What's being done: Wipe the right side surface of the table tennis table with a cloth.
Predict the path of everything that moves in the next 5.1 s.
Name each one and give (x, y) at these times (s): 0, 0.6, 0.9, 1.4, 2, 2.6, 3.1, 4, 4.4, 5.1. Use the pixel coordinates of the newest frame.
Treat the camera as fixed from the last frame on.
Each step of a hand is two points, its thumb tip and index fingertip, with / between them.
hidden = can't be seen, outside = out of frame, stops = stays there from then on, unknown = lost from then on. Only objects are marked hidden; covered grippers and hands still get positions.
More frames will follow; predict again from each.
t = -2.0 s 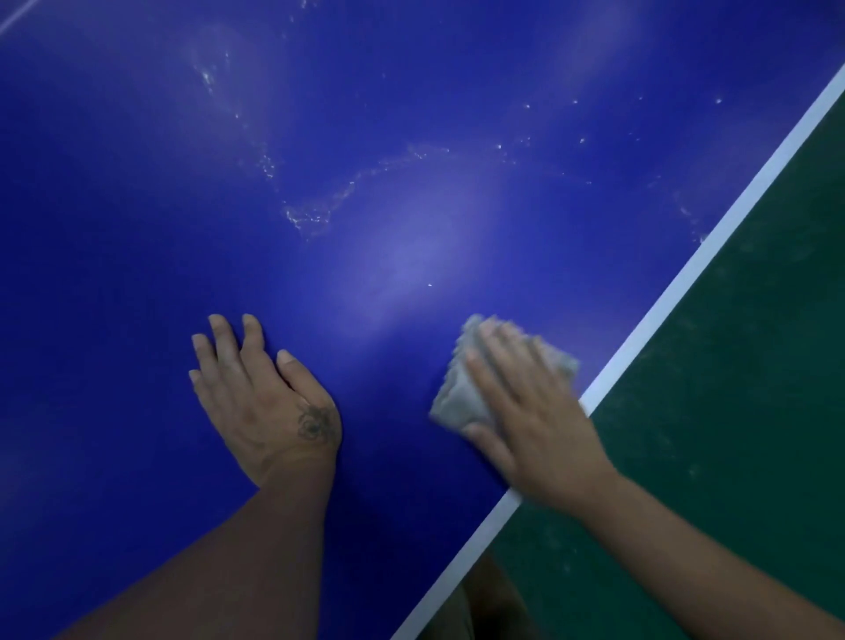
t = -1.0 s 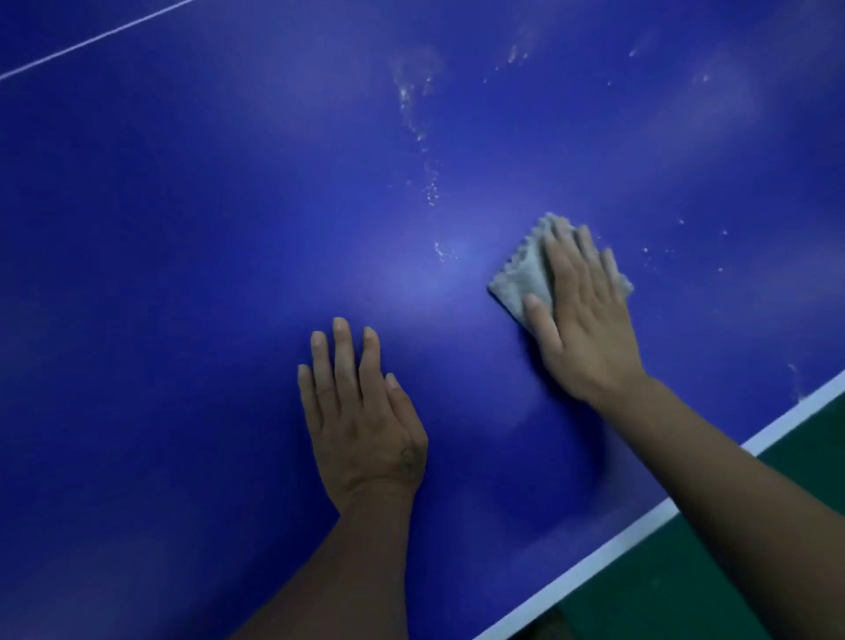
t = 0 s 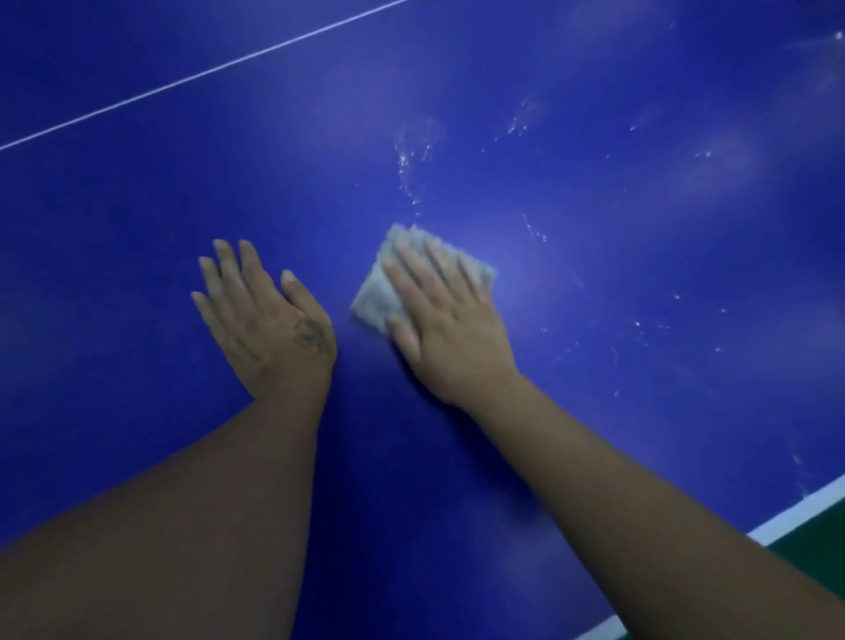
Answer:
light blue-grey cloth: (417, 285) (380, 224) (468, 184) (448, 102) (456, 50) (417, 142) (439, 204) (535, 208) (447, 166) (617, 202)
left hand: (277, 274)/(229, 245) (278, 280)/(235, 249) (277, 280)/(238, 251) (277, 282)/(238, 250) (279, 279)/(238, 250) (279, 278)/(236, 248) (280, 275)/(236, 244) (417, 296)/(382, 262) stops
right hand: (400, 307)/(400, 252) (358, 246)/(357, 195) (436, 202)/(458, 147) (418, 110)/(448, 63) (422, 54)/(454, 6) (399, 159)/(410, 103) (413, 227)/(421, 172) (511, 224)/(518, 170) (424, 183)/(422, 126) (589, 210)/(611, 161)

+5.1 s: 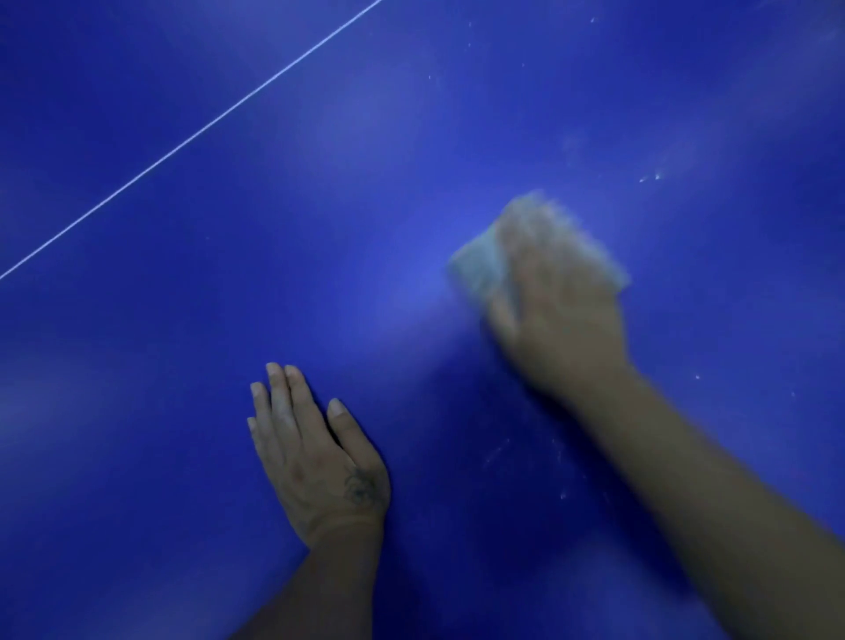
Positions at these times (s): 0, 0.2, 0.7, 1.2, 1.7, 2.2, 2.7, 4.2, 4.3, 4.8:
light blue-grey cloth: (536, 267) (561, 228) (626, 295) (698, 385) (705, 505) (723, 562) (640, 493) (831, 562) outside (617, 424)
left hand: (324, 408)/(281, 376) (323, 410)/(281, 378) (329, 404)/(278, 377) (333, 407)/(283, 373) (536, 402)/(506, 341) (545, 406)/(516, 342) (546, 407)/(520, 343) (529, 403)/(513, 355) (529, 403)/(506, 353) (497, 381)/(466, 334)
right hand: (502, 281)/(522, 217) (517, 232)/(563, 166) (581, 294)/(626, 229) (653, 384)/(704, 323) (660, 512)/(700, 443) (672, 574)/(722, 505) (592, 512)/(630, 442) (776, 564)/(829, 497) outside (580, 459)/(584, 382)

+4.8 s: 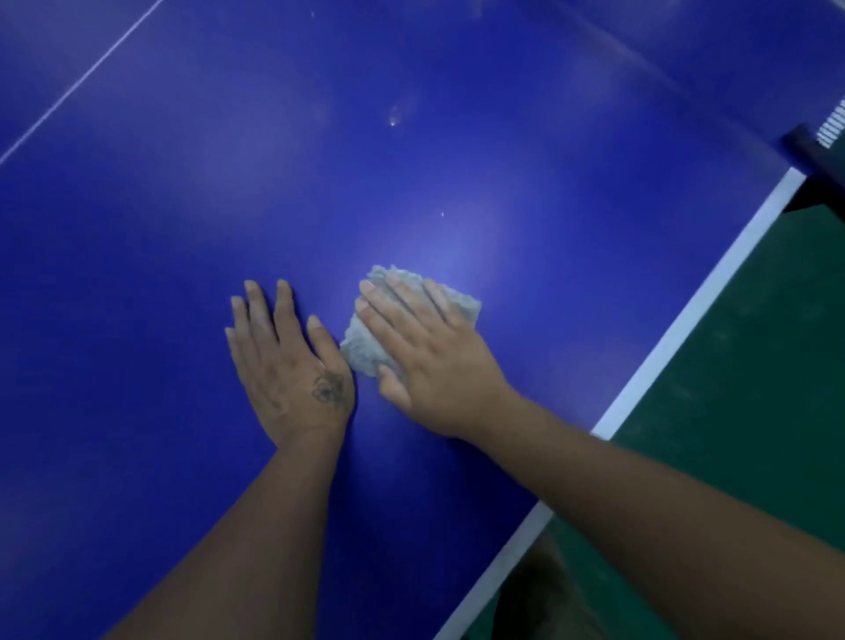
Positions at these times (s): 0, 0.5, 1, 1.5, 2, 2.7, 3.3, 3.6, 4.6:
light blue-grey cloth: (408, 325) (422, 231) (332, 134) (227, 61) (167, 37) (232, 4) (360, 73) (313, 22) outside
left hand: (302, 320)/(267, 288) (241, 197)/(183, 192) (232, 218)/(192, 203) (231, 222)/(195, 204) (228, 219)/(192, 203) (234, 224)/(197, 210) (248, 169)/(194, 168) (283, 113)/(232, 90) (282, 118)/(237, 97)
right hand: (387, 362)/(371, 298) (420, 258)/(380, 206) (327, 163)/(294, 112) (206, 89)/(197, 39) (137, 58)/(128, 1) (196, 27)/outside (330, 95)/(327, 55) (285, 46)/outside outside

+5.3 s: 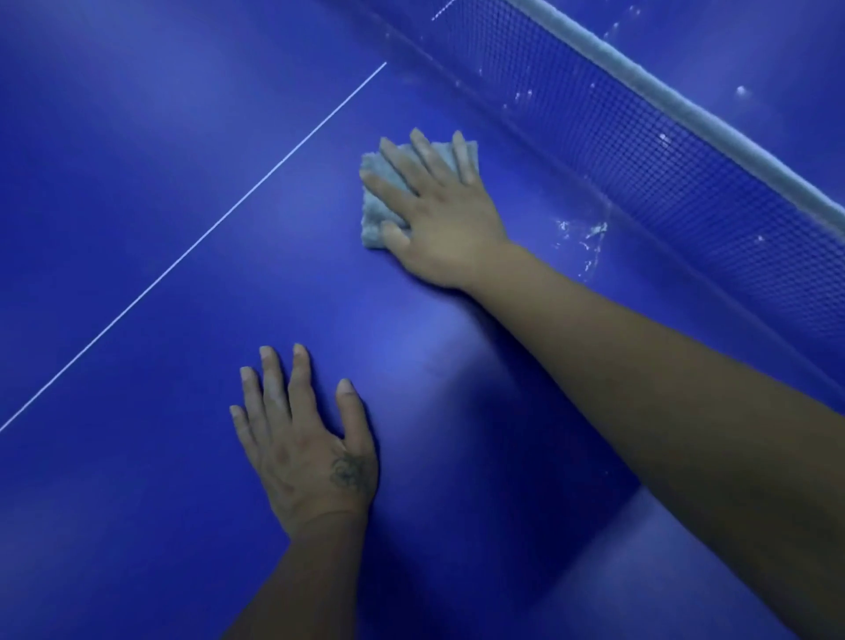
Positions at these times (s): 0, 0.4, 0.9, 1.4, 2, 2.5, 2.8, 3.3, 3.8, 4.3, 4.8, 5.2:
light blue-grey cloth: (419, 194) (624, 310) (498, 271) (704, 378) (779, 588) (646, 408) outside (742, 538) (646, 592) outside outside outside
left hand: (335, 384)/(288, 351) (336, 385)/(286, 353) (337, 386)/(289, 352) (353, 411)/(309, 377) (457, 522)/(408, 472) (458, 525)/(408, 475) stops
right hand: (387, 219)/(371, 168) (581, 330)/(590, 265) (461, 296)/(466, 225) (642, 384)/(686, 314) (718, 587)/(755, 512) (598, 424)/(616, 346) outside (696, 551)/(713, 470) (603, 611)/(614, 524) outside/(823, 624) outside outside

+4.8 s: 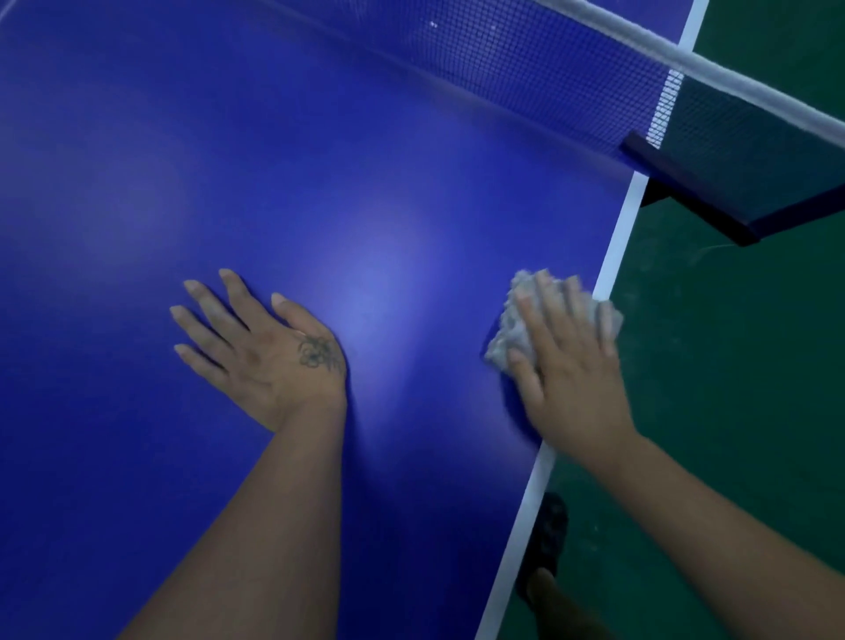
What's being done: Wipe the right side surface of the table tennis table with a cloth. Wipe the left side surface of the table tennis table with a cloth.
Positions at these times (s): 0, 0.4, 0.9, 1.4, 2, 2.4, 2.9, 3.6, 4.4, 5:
light blue-grey cloth: (552, 330) (568, 303) (530, 347) (578, 307) (817, 285) outside outside outside outside outside
left hand: (268, 305)/(211, 281) (270, 305)/(212, 282) (313, 340)/(276, 313) (469, 461)/(457, 421) (676, 390)/(621, 338) outside outside outside outside (728, 31)/(685, 34)
right hand: (520, 344)/(532, 284) (543, 317)/(565, 261) (501, 366)/(493, 322) (573, 325)/(562, 285) (836, 298)/(805, 266) outside outside outside outside outside

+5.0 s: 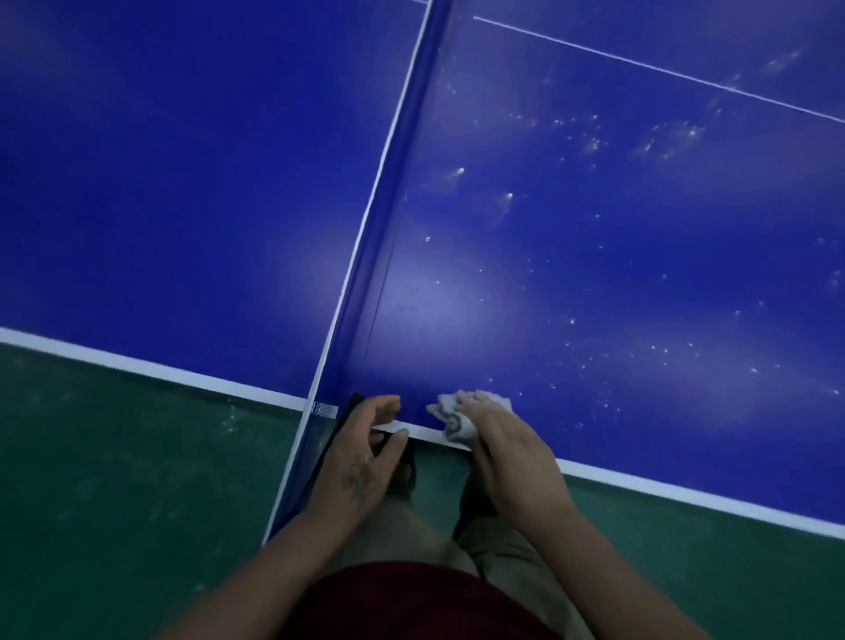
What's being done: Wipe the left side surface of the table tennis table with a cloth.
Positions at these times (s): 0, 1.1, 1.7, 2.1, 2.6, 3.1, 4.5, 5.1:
light blue-grey cloth: (467, 414) (421, 340) (432, 260) (430, 250) (428, 230) (447, 155) (455, 107) (499, 43)
left hand: (400, 431)/(398, 401) (393, 428)/(372, 389) (404, 407)/(379, 364) (419, 321)/(388, 287) (417, 322)/(390, 290) (429, 259)/(408, 231) (437, 223)/(414, 196) (436, 226)/(414, 197)
right hand: (469, 434)/(458, 402) (410, 375)/(395, 328) (411, 281)/(406, 239) (416, 279)/(403, 241) (416, 260)/(402, 222) (428, 177)/(421, 137) (425, 119)/(433, 85) (471, 50)/(485, 15)

